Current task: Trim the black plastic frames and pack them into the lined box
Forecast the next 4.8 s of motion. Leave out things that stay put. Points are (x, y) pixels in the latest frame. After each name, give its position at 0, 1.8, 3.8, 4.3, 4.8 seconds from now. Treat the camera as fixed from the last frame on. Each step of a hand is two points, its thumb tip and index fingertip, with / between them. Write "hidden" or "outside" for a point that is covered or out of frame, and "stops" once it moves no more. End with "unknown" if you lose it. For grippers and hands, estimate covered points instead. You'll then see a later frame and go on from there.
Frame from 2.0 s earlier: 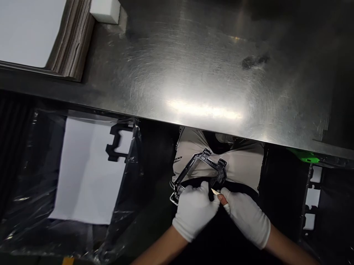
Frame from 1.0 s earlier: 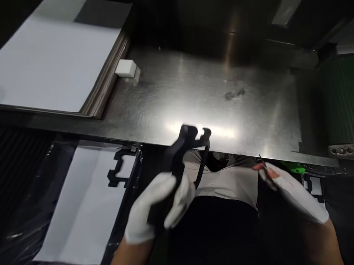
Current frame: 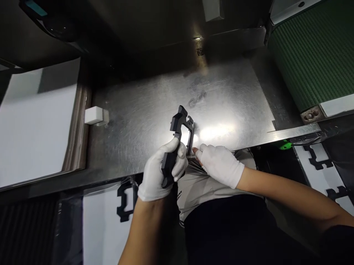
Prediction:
black plastic frame: (179, 145) (164, 155) (317, 197) (325, 199) (339, 205)
silver utility knife: (194, 156) (214, 119) stops
left hand: (180, 136)/(181, 158) (131, 158)/(141, 183) (224, 175)/(228, 177) (234, 135)/(230, 151) (221, 133)/(216, 147)
right hand: (200, 154)/(199, 154) (185, 135)/(174, 137) (307, 190)/(322, 199) unknown

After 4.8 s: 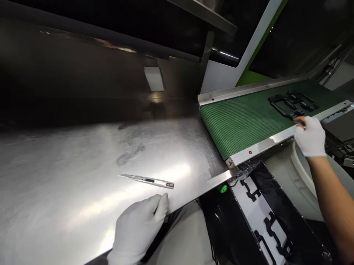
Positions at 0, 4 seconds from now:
silver utility knife: (148, 180) outside
black plastic frame: (285, 106) outside
left hand: (161, 195)/(154, 217) outside
right hand: (299, 126)/(295, 122) outside

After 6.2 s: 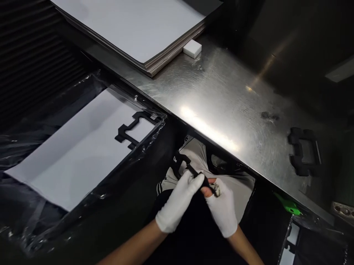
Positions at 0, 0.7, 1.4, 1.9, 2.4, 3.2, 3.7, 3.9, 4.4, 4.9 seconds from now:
silver utility knife: (213, 189) (203, 209) (201, 208) (202, 208) (202, 206) (209, 196) (237, 194) (236, 196) (256, 172) (237, 152)
black plastic frame: hidden (186, 188) (186, 187) (186, 187) (185, 186) (192, 188) (198, 190) (199, 191) (244, 155) (270, 137)
right hand: (202, 186)/(203, 185) (204, 211)/(206, 222) (203, 209)/(204, 220) (203, 209)/(203, 217) (203, 207)/(204, 218) (201, 192)/(207, 203) (235, 195)/(228, 199) (233, 198)/(226, 198) (257, 177)/(249, 164) (241, 155)/(237, 148)

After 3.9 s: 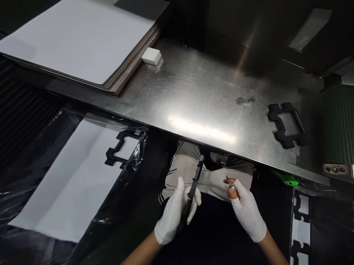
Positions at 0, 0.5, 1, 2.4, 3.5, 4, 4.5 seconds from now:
silver utility knife: (231, 185) (244, 157) (223, 143) (251, 131) stops
black plastic frame: (192, 190) (207, 146) (238, 121) (222, 128) (245, 199) (237, 185) (188, 155)
left hand: (181, 175)/(200, 206) (203, 146)/(208, 165) (239, 120)/(231, 135) (238, 135)/(230, 151) (274, 230)/(240, 207) (284, 234)/(249, 184) (200, 176)/(192, 176)
right hand: (227, 187)/(223, 189) (245, 162)/(237, 151) (227, 145)/(223, 139) (223, 132)/(220, 134) (238, 217)/(229, 184) (243, 176)/(218, 163) (262, 132)/(255, 128)

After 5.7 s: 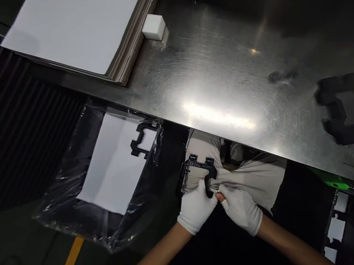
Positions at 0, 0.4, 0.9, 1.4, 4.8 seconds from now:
silver utility knife: (217, 191) (213, 188) (214, 188) (272, 167) (273, 108)
black plastic frame: (196, 177) (196, 177) (197, 178) (149, 183) (127, 193)
black plastic frame: (339, 109) (339, 109) (339, 109) (339, 109) (212, 176)
left hand: (213, 190)/(205, 185) (211, 190)/(205, 189) (211, 189)/(205, 191) (149, 197)/(161, 203) (230, 205)/(223, 196)
right hand: (215, 193)/(216, 198) (210, 191)/(216, 195) (211, 188)/(216, 196) (268, 169)/(258, 161) (284, 109)/(282, 109)

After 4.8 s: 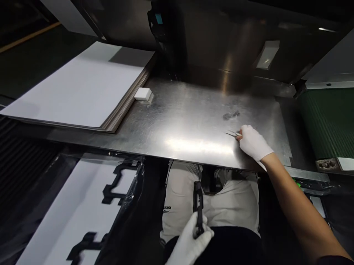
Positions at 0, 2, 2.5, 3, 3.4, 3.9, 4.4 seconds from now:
silver utility knife: (235, 135) hidden (213, 223) (223, 239) (223, 240) (222, 237) (223, 234)
black plastic frame: (198, 208) (205, 211) (205, 210) (203, 216) stops
left hand: (212, 228)/(208, 225) (212, 231)/(209, 235) (212, 232)/(209, 234) (215, 234)/(212, 238) (215, 235)/(212, 243) (215, 232)/(210, 246) (216, 227)/(210, 241)

